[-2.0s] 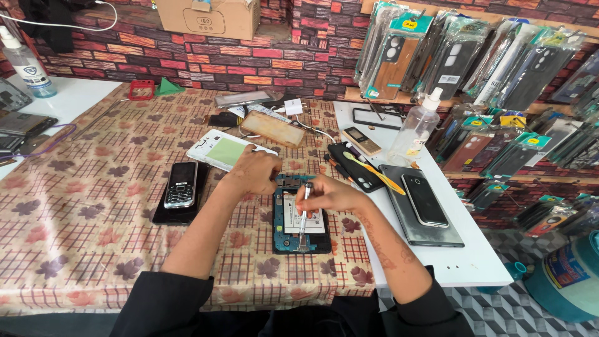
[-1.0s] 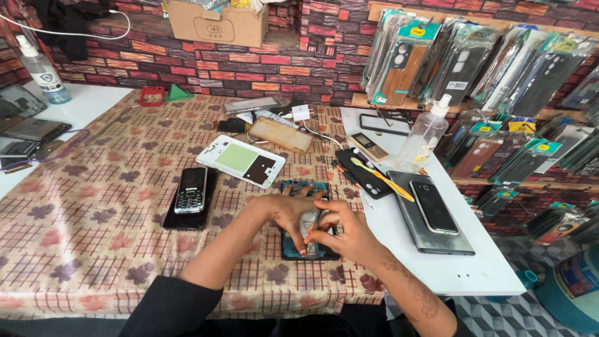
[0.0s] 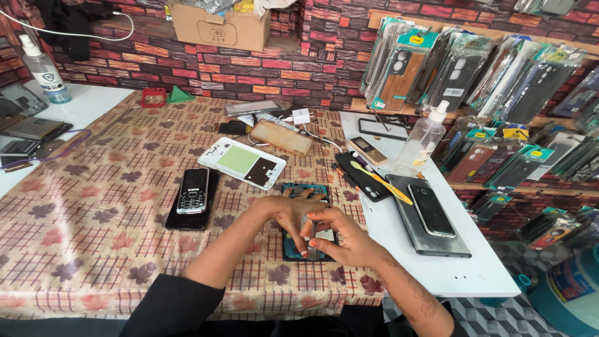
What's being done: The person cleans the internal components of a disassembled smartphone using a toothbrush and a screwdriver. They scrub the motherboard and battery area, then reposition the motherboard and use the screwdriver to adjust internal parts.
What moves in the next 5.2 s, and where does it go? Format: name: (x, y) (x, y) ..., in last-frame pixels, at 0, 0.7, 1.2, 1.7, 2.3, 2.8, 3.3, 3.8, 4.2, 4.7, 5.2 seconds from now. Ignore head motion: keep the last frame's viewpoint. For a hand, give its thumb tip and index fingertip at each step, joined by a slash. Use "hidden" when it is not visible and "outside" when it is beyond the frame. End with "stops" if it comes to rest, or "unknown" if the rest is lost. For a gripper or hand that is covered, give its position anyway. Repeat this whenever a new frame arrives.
small silver screwdriver: (312, 234) (315, 234) (316, 233) (314, 233) (315, 225) (326, 201) (328, 202) (329, 204) (327, 205) (326, 205) (343, 196)
left hand: (297, 257)/(327, 208) (296, 256)/(323, 203) (306, 232)/(324, 183) (255, 186)/(255, 179) (262, 210)/(264, 203) (309, 223)/(311, 214) (304, 224)/(308, 215) (309, 221)/(312, 209) (309, 220)/(311, 210) (309, 219)/(314, 211) (274, 192)/(274, 185)
right hand: (313, 249)/(312, 218) (309, 254)/(321, 220) (314, 242)/(320, 220) (313, 244)/(322, 219) (309, 238)/(322, 203) (322, 205)/(346, 184) (319, 208)/(343, 185) (322, 208)/(346, 190) (318, 212)/(343, 193) (319, 211)/(341, 191) (334, 196)/(361, 182)

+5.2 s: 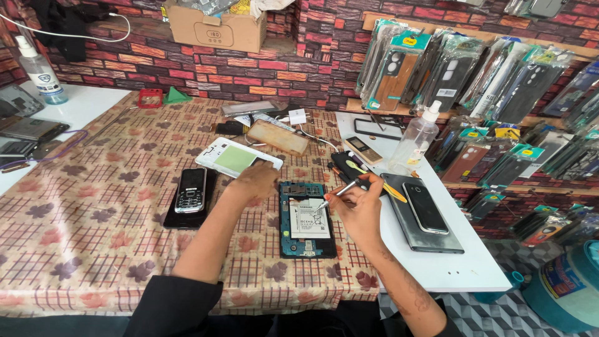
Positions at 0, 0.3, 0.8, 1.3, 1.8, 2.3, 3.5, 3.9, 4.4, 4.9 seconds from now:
small silver screwdriver: (339, 194) (339, 193) (337, 185) (325, 164) (316, 168) stops
left hand: (271, 192)/(270, 184) (274, 194)/(264, 188) (288, 190)/(280, 181) (288, 198)/(281, 187) (286, 199)/(275, 188) (287, 201)/(275, 196) stops
right hand: (330, 194)/(357, 180) (331, 192)/(358, 181) (335, 180)/(356, 178) (320, 158)/(343, 158) (309, 164)/(332, 161) (305, 166)/(328, 159) (307, 167)/(329, 160) (304, 165)/(327, 156) (302, 164)/(323, 155) (305, 163)/(328, 155)

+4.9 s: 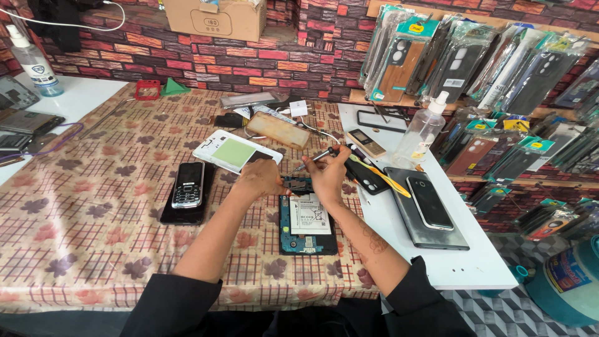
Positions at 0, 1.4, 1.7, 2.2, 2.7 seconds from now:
small silver screwdriver: (314, 160) (294, 156) stops
left hand: (289, 197)/(274, 192) (287, 194)/(274, 194) (279, 188)/(281, 187) (269, 182)/(282, 179) (266, 182)/(279, 179)
right hand: (306, 157)/(330, 149) (291, 154)/(304, 141) (288, 157)/(301, 133) (290, 161)/(307, 134) (290, 162)/(306, 134)

